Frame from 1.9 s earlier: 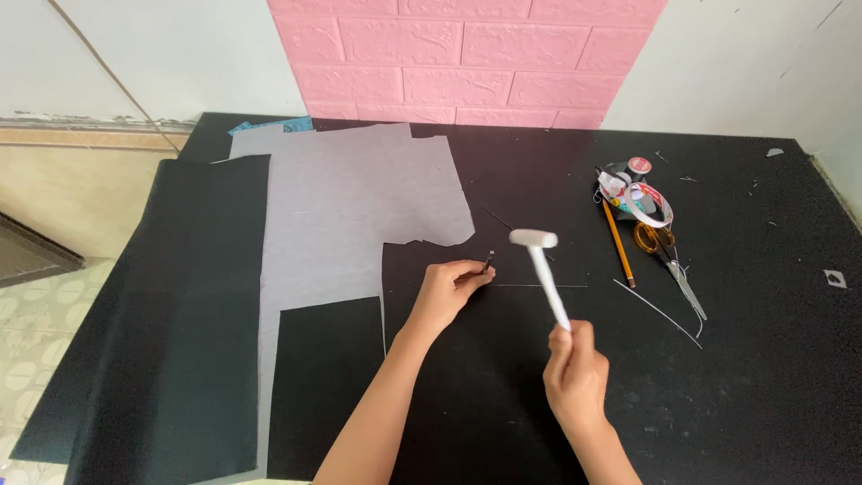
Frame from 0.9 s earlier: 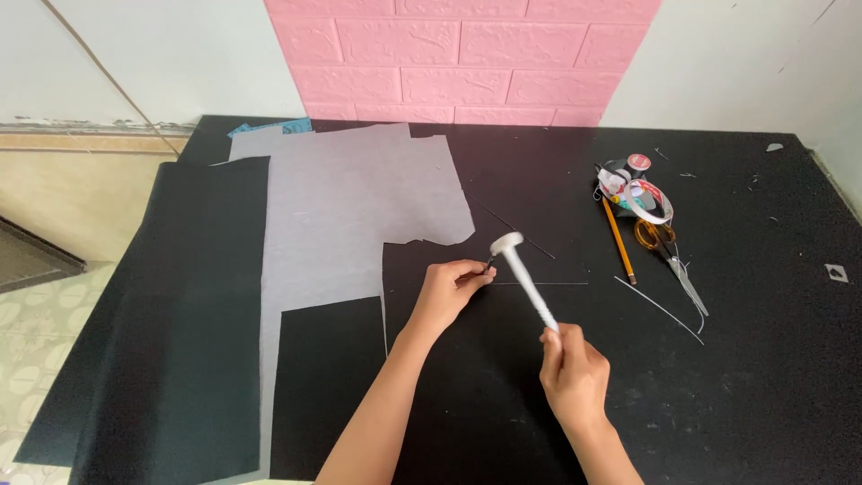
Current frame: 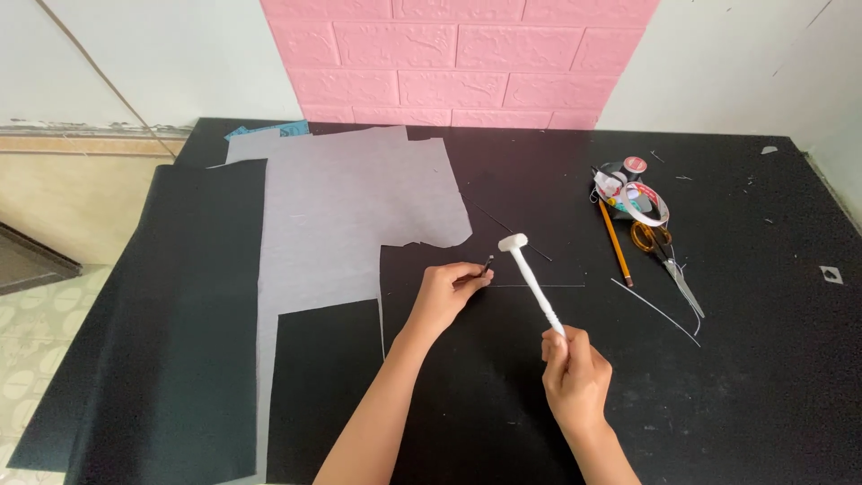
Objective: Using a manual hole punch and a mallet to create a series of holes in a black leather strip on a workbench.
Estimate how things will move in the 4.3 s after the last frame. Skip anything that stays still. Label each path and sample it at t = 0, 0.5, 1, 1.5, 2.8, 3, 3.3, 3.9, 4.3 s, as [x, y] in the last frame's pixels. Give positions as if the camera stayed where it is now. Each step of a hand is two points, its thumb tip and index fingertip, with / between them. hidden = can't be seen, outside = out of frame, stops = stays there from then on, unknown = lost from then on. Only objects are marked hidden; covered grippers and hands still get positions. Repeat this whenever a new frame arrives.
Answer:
white mallet: [529, 279] [529, 280] [519, 284] [533, 279] [532, 280] [532, 280] [545, 265] [543, 272] [545, 273]
right hand: [556, 337]/[550, 339] [562, 340]/[552, 338] [553, 337]/[547, 339] [566, 338]/[556, 338] [566, 338]/[555, 334] [567, 338]/[555, 334] [573, 317]/[565, 310] [523, 277]/[540, 258] [470, 266]/[480, 274]

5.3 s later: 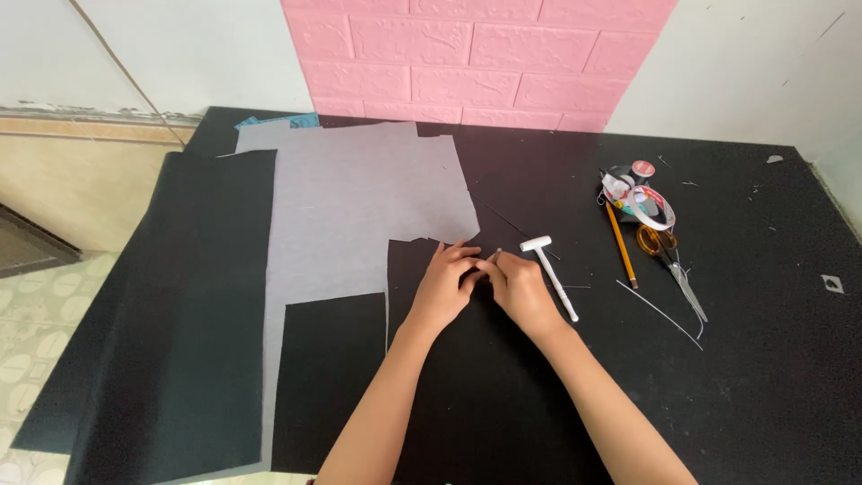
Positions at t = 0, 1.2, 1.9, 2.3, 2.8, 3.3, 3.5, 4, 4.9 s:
white mallet: [551, 273] [551, 273] [551, 273] [551, 273] [550, 273] [566, 256] [632, 227] [574, 267] [555, 278]
left hand: [481, 273]/[486, 265] [479, 274]/[487, 266] [479, 273]/[486, 266] [498, 255]/[504, 235] [511, 263]/[508, 257] [504, 274]/[503, 263] [502, 276]/[502, 264] [502, 277]/[505, 272] [505, 278]/[505, 273]
right hand: [480, 264]/[492, 280] [483, 258]/[492, 270] [482, 261]/[490, 271] [492, 262]/[500, 278] [546, 282]/[556, 278] [587, 289]/[588, 295] [621, 282]/[600, 278] [555, 312]/[551, 328] [565, 334]/[556, 336]

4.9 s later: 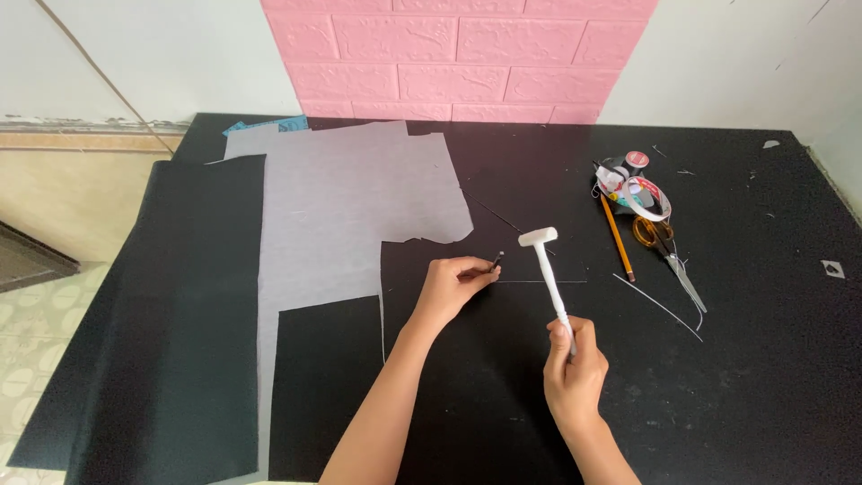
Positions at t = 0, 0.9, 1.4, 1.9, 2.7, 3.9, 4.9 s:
white mallet: [548, 273] [530, 279] [540, 279] [525, 281] [537, 274] [539, 278] [544, 278]

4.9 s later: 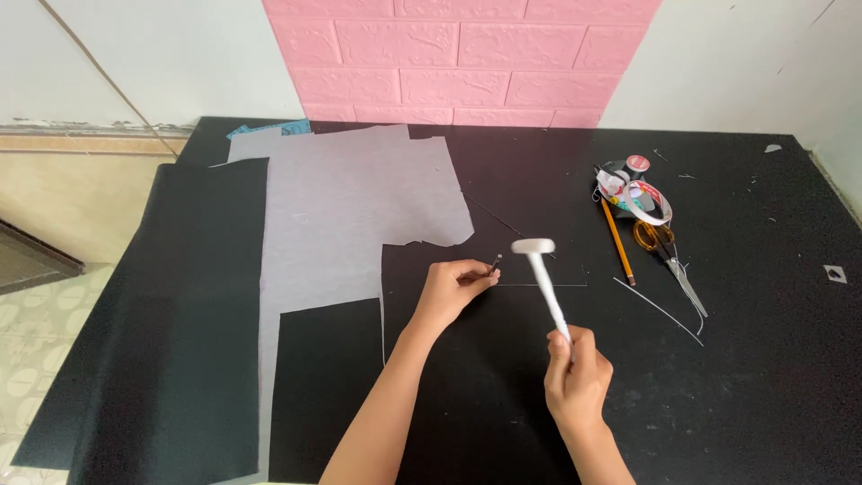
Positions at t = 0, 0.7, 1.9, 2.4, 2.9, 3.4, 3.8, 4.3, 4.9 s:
white mallet: [544, 282] [527, 283] [531, 284] [551, 283] [531, 284] [548, 282] [570, 255] [552, 269] [552, 269]
left hand: [498, 280]/[497, 278] [499, 280]/[498, 277] [498, 280]/[498, 278] [498, 279]/[497, 277] [499, 280]/[498, 277] [499, 279]/[498, 279] [496, 272]/[494, 263] [490, 278]/[490, 271] [474, 269]/[489, 262]
right hand: [559, 340]/[557, 343] [545, 333]/[545, 339] [553, 336]/[549, 337] [563, 340]/[559, 340] [555, 336]/[549, 337] [560, 338]/[556, 340] [581, 292]/[579, 301] [541, 284]/[565, 270] [487, 262]/[490, 277]

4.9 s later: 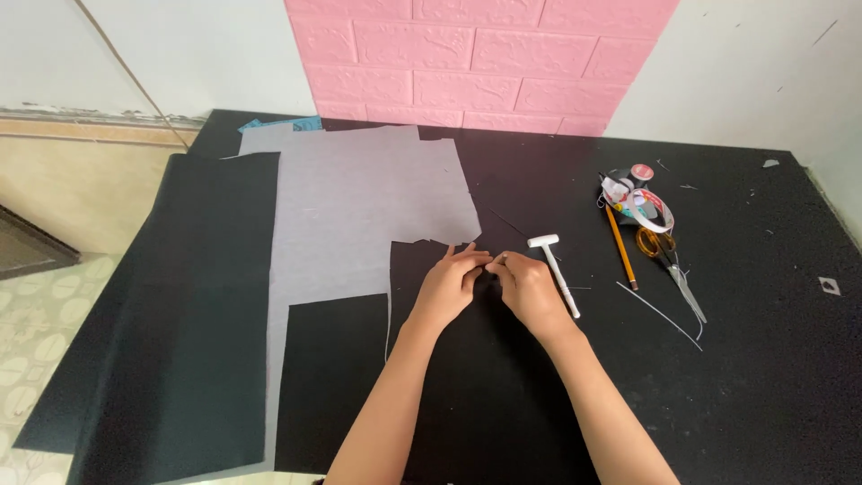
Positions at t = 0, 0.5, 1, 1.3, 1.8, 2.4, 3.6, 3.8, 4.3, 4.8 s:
white mallet: [558, 271] [558, 271] [558, 271] [558, 271] [558, 271] [558, 271] [558, 271] [555, 273] [594, 269] [576, 251]
left hand: [479, 270]/[493, 263] [484, 274]/[491, 267] [483, 275]/[489, 267] [483, 275]/[489, 267] [482, 275]/[489, 269] [482, 275]/[488, 268] [513, 266]/[511, 258] [511, 271]/[509, 264] [509, 281]/[507, 275] [506, 279]/[506, 270]
right hand: [492, 262]/[495, 278] [484, 263]/[490, 279] [496, 265]/[500, 274] [498, 263]/[505, 274] [492, 267]/[501, 275] [492, 266]/[503, 276] [542, 271]/[551, 267] [557, 306]/[575, 299] [609, 301]/[608, 305] [573, 297]/[554, 301]

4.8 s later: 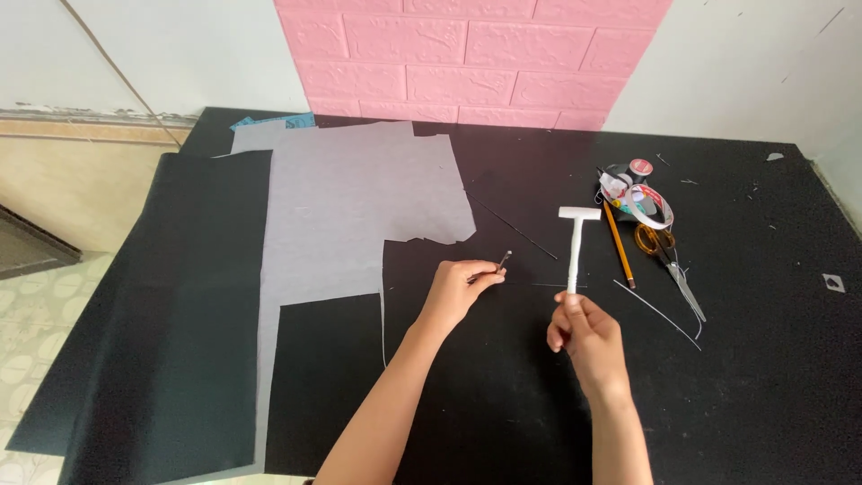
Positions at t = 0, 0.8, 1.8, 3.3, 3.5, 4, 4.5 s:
white mallet: [575, 248] [600, 267] [551, 281] [550, 285] [550, 285] [539, 286] [539, 284]
right hand: [571, 295]/[552, 300] [590, 331]/[577, 343] [574, 345]/[562, 341] [575, 351]/[562, 342] [571, 349]/[557, 344] [567, 345]/[551, 343] [563, 343]/[549, 345]

